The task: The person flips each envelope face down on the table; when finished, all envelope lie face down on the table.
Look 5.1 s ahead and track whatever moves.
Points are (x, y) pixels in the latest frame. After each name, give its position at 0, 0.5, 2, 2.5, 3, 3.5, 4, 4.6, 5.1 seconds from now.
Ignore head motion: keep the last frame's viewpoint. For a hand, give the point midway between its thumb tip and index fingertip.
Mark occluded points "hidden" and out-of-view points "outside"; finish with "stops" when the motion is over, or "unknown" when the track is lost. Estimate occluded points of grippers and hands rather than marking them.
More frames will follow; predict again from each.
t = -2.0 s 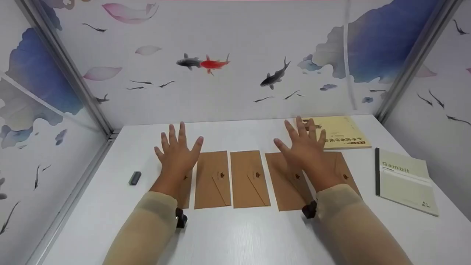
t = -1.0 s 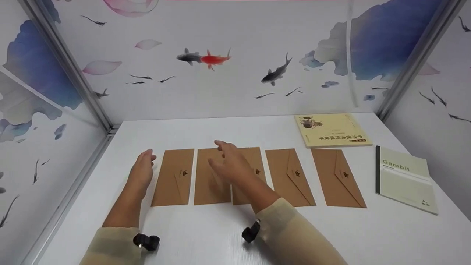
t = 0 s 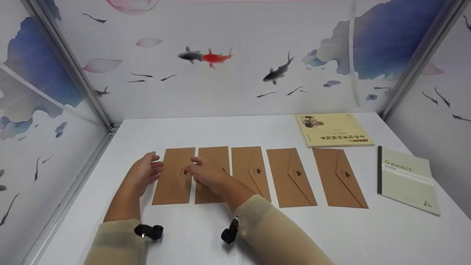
left hand: (161, 155) (163, 160) (183, 162) (171, 165) (175, 161) (203, 157) (203, 159) (200, 158) (205, 158)
right hand: (192, 162) (187, 172) (187, 161) (192, 170) (202, 166) (230, 155) (232, 160) (230, 161) (223, 164)

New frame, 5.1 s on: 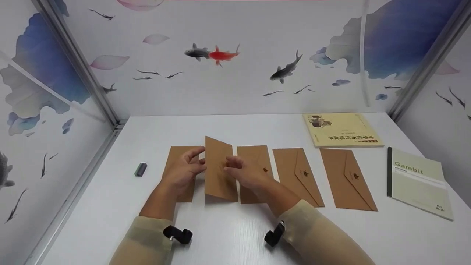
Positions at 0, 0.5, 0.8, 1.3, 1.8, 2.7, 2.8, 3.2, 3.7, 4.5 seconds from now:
left hand: (211, 157) (222, 155) (226, 159) (220, 162) (211, 161) (243, 155) (246, 155) (246, 158) (243, 159) (255, 154)
right hand: (229, 163) (223, 158) (224, 157) (228, 158) (235, 167) (269, 151) (274, 152) (275, 159) (275, 162) (263, 162)

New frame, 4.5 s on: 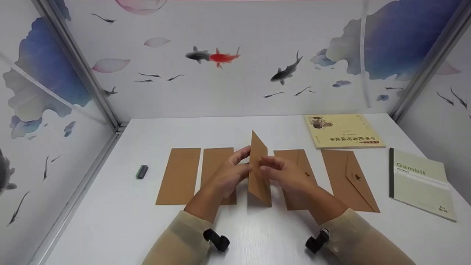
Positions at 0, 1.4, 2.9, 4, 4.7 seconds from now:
left hand: (256, 156) (254, 166) (292, 167) (292, 164) (304, 167)
right hand: (264, 164) (274, 165) (319, 163) (304, 169) (304, 159)

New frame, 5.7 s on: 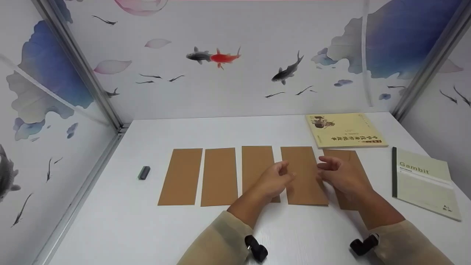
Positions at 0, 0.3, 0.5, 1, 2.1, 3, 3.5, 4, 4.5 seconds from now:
brown paper envelope: (351, 180) (351, 180) (351, 180) (351, 180) (351, 180) (353, 177) (351, 174) (357, 172) (353, 178)
left hand: (294, 167) (295, 166) (302, 165) (341, 177) (345, 178) (354, 168) (356, 166) (354, 179) (343, 176)
right hand: (320, 165) (321, 164) (332, 157) (367, 160) (371, 167) (352, 165) (352, 159) (368, 157) (371, 168)

